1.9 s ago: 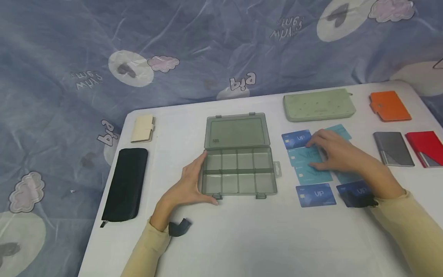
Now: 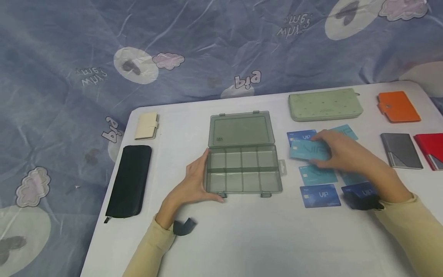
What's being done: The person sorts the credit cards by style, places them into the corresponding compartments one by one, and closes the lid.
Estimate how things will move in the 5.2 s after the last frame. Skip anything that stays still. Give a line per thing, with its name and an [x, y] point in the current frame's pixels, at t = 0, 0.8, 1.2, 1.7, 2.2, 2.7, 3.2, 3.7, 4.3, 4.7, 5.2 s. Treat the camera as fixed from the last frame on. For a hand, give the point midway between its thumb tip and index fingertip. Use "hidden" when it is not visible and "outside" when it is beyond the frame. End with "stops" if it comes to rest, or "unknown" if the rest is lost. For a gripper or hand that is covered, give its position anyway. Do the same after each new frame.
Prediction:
teal VIP card: [309, 150] [259, 157] stops
dark blue VIP card: [302, 136] [302, 136] [302, 136] [302, 138] [298, 144] [299, 145] [300, 144] [300, 145] [299, 145] [301, 145] [284, 153]
right hand: [316, 153] [267, 158] [274, 158] [309, 152] [311, 145] [310, 147] [310, 147] [310, 147] [310, 147] [310, 148] [292, 156]

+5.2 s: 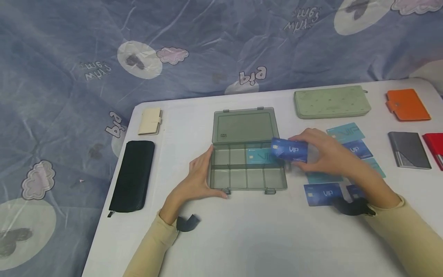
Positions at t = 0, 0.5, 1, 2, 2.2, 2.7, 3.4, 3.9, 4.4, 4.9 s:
dark blue VIP card: [289, 151] [265, 175] stops
teal VIP card: [323, 177] [323, 177] [323, 177] [312, 161] [312, 162] [312, 159] [311, 161] [313, 160] [283, 150] [264, 152]
right hand: [298, 154] [272, 178] [302, 168] [320, 165] [319, 165] [319, 161] [316, 161] [315, 163] [285, 151] [265, 153]

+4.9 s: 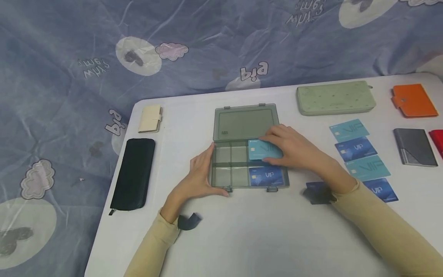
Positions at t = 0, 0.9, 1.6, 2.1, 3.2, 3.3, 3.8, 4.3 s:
teal VIP card: [349, 130] [349, 130] [313, 140] [310, 150] [314, 149] [314, 152] [309, 143] [268, 149]
right hand: [267, 151] [325, 147] [314, 145] [316, 150] [322, 152] [322, 155] [317, 147] [277, 151]

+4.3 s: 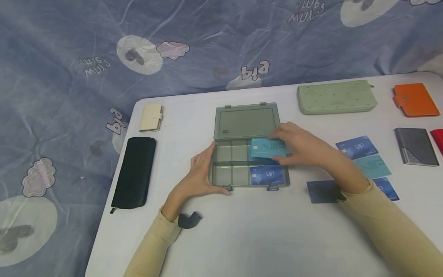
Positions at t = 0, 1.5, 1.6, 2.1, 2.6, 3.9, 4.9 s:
dark blue VIP card: [325, 192] [325, 192] [325, 192] [323, 162] [321, 161] [283, 164] [269, 174]
right hand: [278, 150] [297, 159] [307, 167] [323, 164] [324, 163] [284, 166] [270, 177]

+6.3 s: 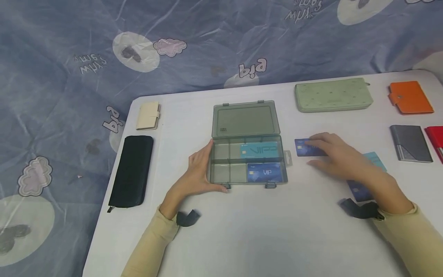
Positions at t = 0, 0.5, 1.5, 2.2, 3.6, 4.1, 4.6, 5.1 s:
dark blue VIP card: [311, 147] [312, 148] [311, 145] [279, 161] [263, 171] stops
teal VIP card: [374, 161] [374, 161] [374, 161] [374, 161] [374, 161] [321, 163] [309, 156] [308, 152]
right hand: [313, 155] [320, 150] [318, 147] [283, 163] [334, 171] [328, 162] [318, 157] [318, 155]

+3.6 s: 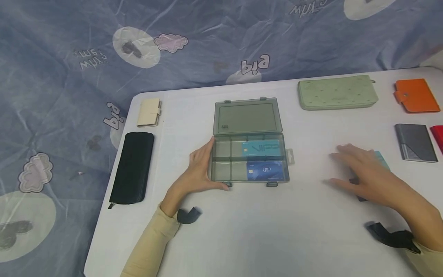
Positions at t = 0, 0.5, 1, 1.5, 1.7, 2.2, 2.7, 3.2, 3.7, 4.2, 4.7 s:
teal VIP card: [380, 160] [328, 167] [315, 160] [314, 155] [313, 154] [314, 155] [316, 153] [290, 146] [263, 144] [262, 148] [260, 147]
right hand: [336, 170] [331, 161] [320, 156] [321, 154] [320, 156] [320, 157] [321, 154] [294, 148] [266, 147] [259, 155] [254, 161]

